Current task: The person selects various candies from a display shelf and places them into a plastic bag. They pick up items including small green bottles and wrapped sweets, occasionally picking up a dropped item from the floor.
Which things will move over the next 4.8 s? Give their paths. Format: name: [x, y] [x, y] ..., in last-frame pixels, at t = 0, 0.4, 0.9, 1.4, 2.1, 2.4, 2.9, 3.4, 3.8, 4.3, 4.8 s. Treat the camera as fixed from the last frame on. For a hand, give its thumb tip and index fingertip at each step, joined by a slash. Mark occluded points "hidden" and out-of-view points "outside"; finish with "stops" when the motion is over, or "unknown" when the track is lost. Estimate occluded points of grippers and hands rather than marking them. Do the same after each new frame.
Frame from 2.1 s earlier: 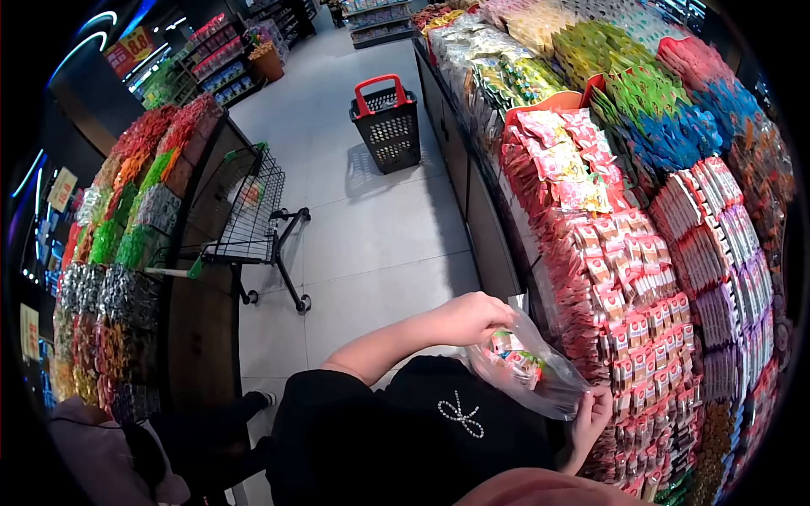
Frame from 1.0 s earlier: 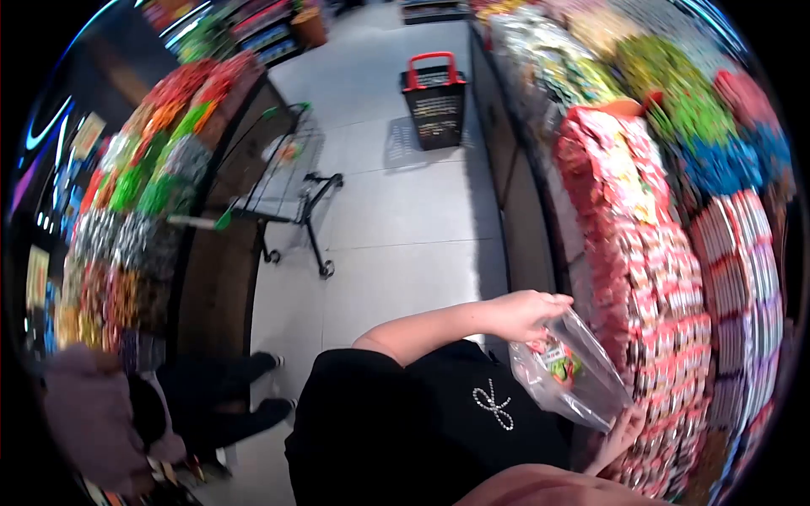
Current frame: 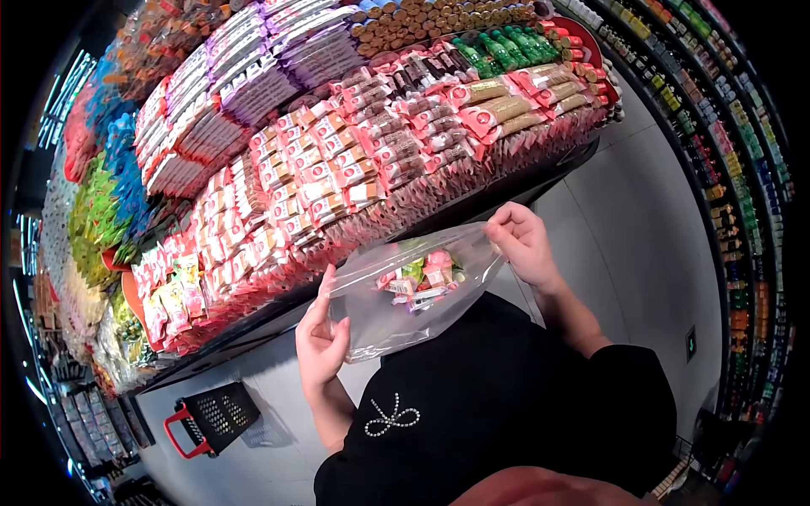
clear plastic bag: [411, 288] [426, 276] [416, 266] [415, 259] [412, 257] [407, 255] [405, 243] [402, 245] [405, 238] [402, 253] [398, 255]
dark wrapped candies: [443, 62] [443, 62] [443, 62] [443, 62] [443, 62] [443, 62] [432, 61] [421, 59] [436, 63] [392, 271] [388, 276]
left hand: [346, 322]/[333, 276] [341, 309]/[354, 286] [338, 294]/[350, 284] [341, 291]/[350, 289] [364, 288]/[347, 245] [361, 290]/[340, 249] [353, 284]/[328, 241] [356, 280]/[334, 242] [357, 275]/[333, 235] [365, 279]/[343, 238] [362, 275]/[334, 235]
right hand: [488, 227]/[491, 230] [504, 209]/[506, 214] [490, 196]/[495, 202] [491, 189]/[493, 193] [487, 184]/[491, 187] [480, 191]/[485, 187] [415, 78]/[435, 61] [426, 75]/[435, 67] [440, 85]/[436, 58] [404, 271]/[373, 267] [402, 276]/[383, 267]

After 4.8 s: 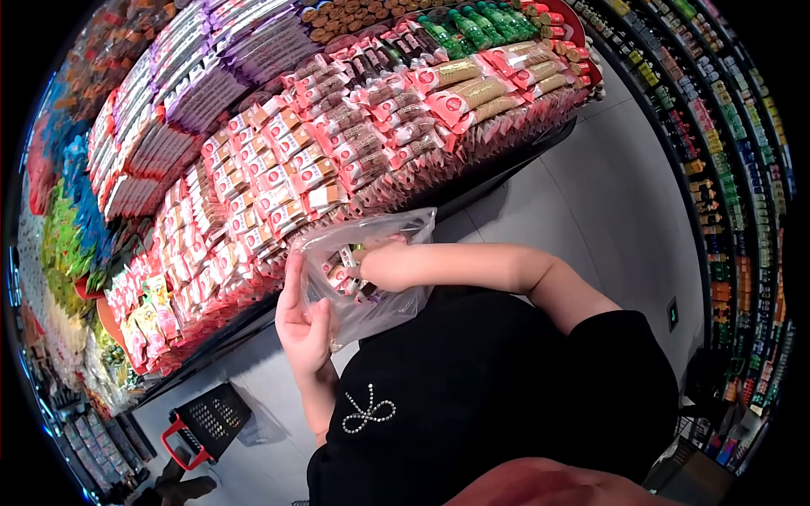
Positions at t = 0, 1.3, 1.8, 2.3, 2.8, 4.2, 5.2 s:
clear plastic bag: [364, 272] [378, 259] [379, 259] [378, 257] [377, 249] [372, 259] [370, 255]
dark wrapped candies: [358, 281] [368, 254] [368, 253] [367, 255] hidden hidden hidden
gold and red snack packets: [482, 113] [482, 113] [481, 110] [477, 110] [407, 263] [385, 245] [377, 245]
right hand: [373, 280]/[353, 272] [488, 116]/[465, 86] [485, 121]/[466, 92] [487, 121]/[474, 94] [397, 286]/[375, 268] [428, 245]/[401, 214] [433, 39]/[461, 33]

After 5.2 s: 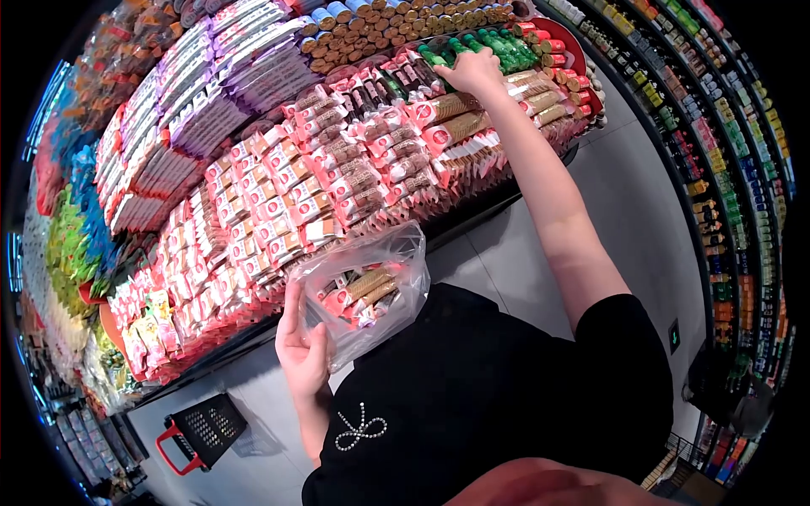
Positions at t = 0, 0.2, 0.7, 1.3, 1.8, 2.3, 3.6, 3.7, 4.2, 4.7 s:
clear plastic bag: [361, 292] [361, 294] [361, 295] [360, 296] [358, 296] [345, 296] [357, 287] [356, 285] stops
small green candy bottles: [466, 48] [466, 48] [464, 50] [462, 51] [444, 70] [342, 311] [341, 289] [339, 287] [337, 287] [332, 286]
right hand: [432, 70]/[461, 63] [434, 72]/[462, 63] [438, 79]/[460, 67] [442, 75]/[460, 72] [470, 94]/[493, 94] [413, 301]/[417, 285] [481, 114]/[487, 106] [466, 106]/[471, 98] [402, 87]/[431, 68] [403, 95]/[419, 76]

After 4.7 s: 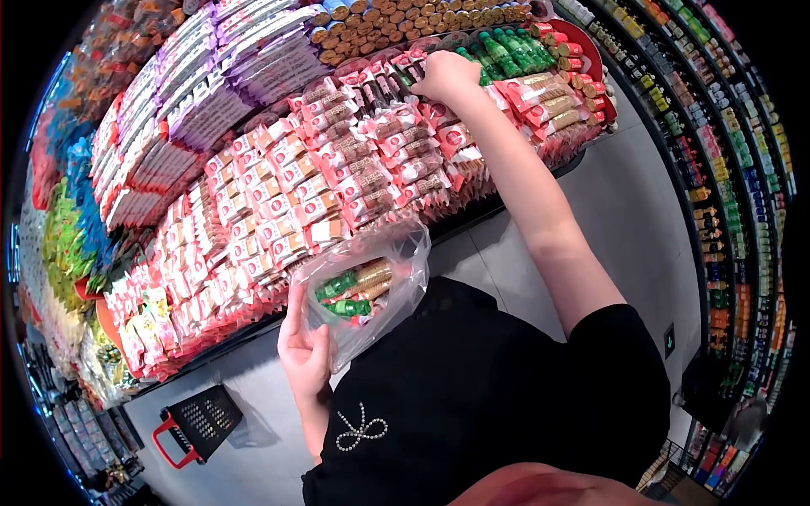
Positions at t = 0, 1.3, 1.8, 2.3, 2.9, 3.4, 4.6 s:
clear plastic bag: [362, 287] [356, 306] [342, 315] [351, 318] [369, 311] [386, 313] [372, 363]
gold and red snack packets: [370, 278] [350, 299] hidden hidden [375, 293] [406, 296] [385, 340]
small green candy bottles: [343, 296] [328, 310] [323, 305] [324, 314] [336, 311] [367, 306] [348, 360]
dark wrapped candies: [415, 73] [444, 129] [355, 302] [350, 297] [351, 300] [367, 297] [352, 344]
left hand: [324, 326]/[295, 285] [328, 333]/[300, 290] [329, 338]/[306, 292] [326, 336]/[297, 292] [328, 343]/[305, 302] [331, 348]/[301, 311] [334, 395]/[300, 360]
right hand: [416, 92]/[434, 73] [433, 167]/[433, 158] [362, 312]/[353, 297] [387, 311]/[369, 289] [447, 295]/[436, 294] [467, 297]/[459, 299] [461, 339]/[447, 340]

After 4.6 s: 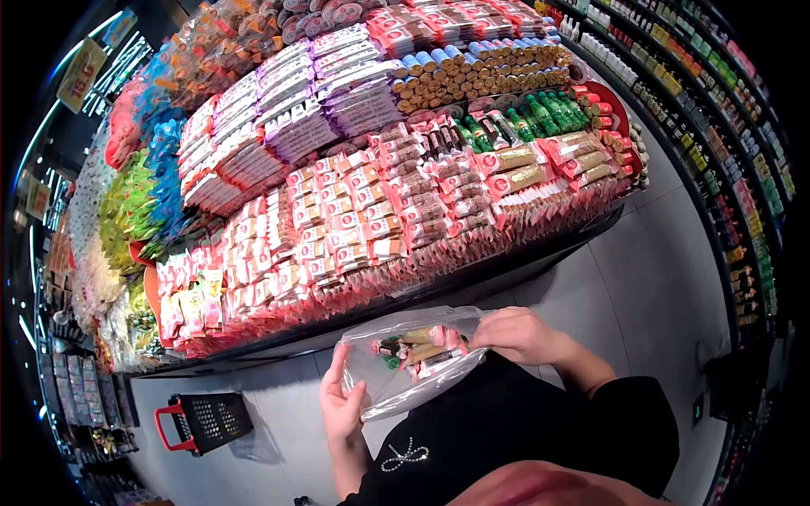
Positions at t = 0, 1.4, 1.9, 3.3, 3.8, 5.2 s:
clear plastic bag: [408, 357] [510, 304] [507, 275] [489, 262] hidden [481, 275]
gold and red snack packets: [423, 343] [509, 297] [506, 270] [484, 260] hidden [490, 255]
small green candy bottles: [386, 355] [469, 313] [470, 286] [455, 263] hidden [452, 263]
blue candy tubes with gold caps: [439, 58] [439, 58] [439, 58] [439, 58] [438, 60] [462, 275]
left hand: [365, 385]/[342, 347] [446, 362]/[437, 315] [461, 328]/[439, 277] [446, 308]/[426, 260] unknown
right hand: [490, 346]/[478, 341] [577, 297]/[578, 292] [571, 264]/[561, 262] [440, 65]/[448, 50] [438, 62]/[450, 46] [488, 311]/[473, 303]

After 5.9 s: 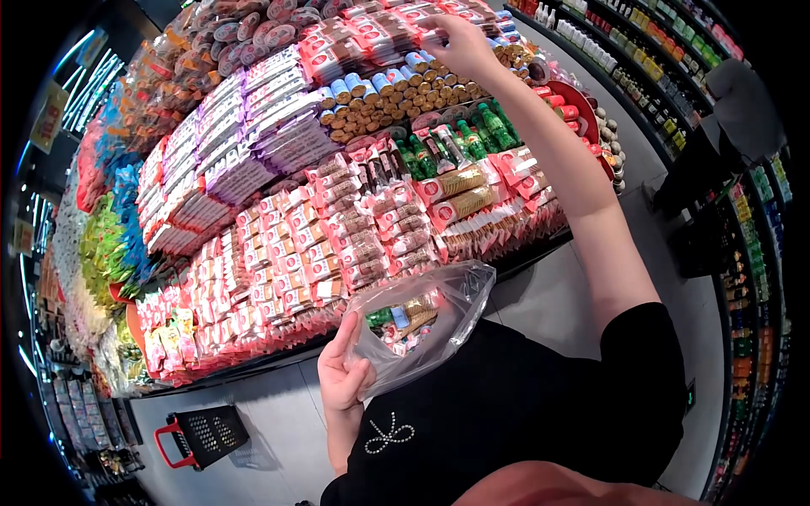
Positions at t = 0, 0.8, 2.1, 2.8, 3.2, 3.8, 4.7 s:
small green candy bottles: [380, 319] [374, 318] [381, 316] [394, 310] [392, 310] [386, 313] [383, 312]
blue candy tubes with gold caps: [400, 316] [388, 318] [404, 307] [418, 305] [416, 305] [411, 306] [408, 306]
red and brown snack packets: [408, 30] [389, 29] [402, 332] [421, 323] stops
right hand: [425, 42]/[424, 22] [393, 38]/[383, 22] [417, 334]/[414, 331] [508, 210]/[506, 198] [591, 148]/[597, 138] [555, 125]/[560, 97] [560, 122]/[562, 105]

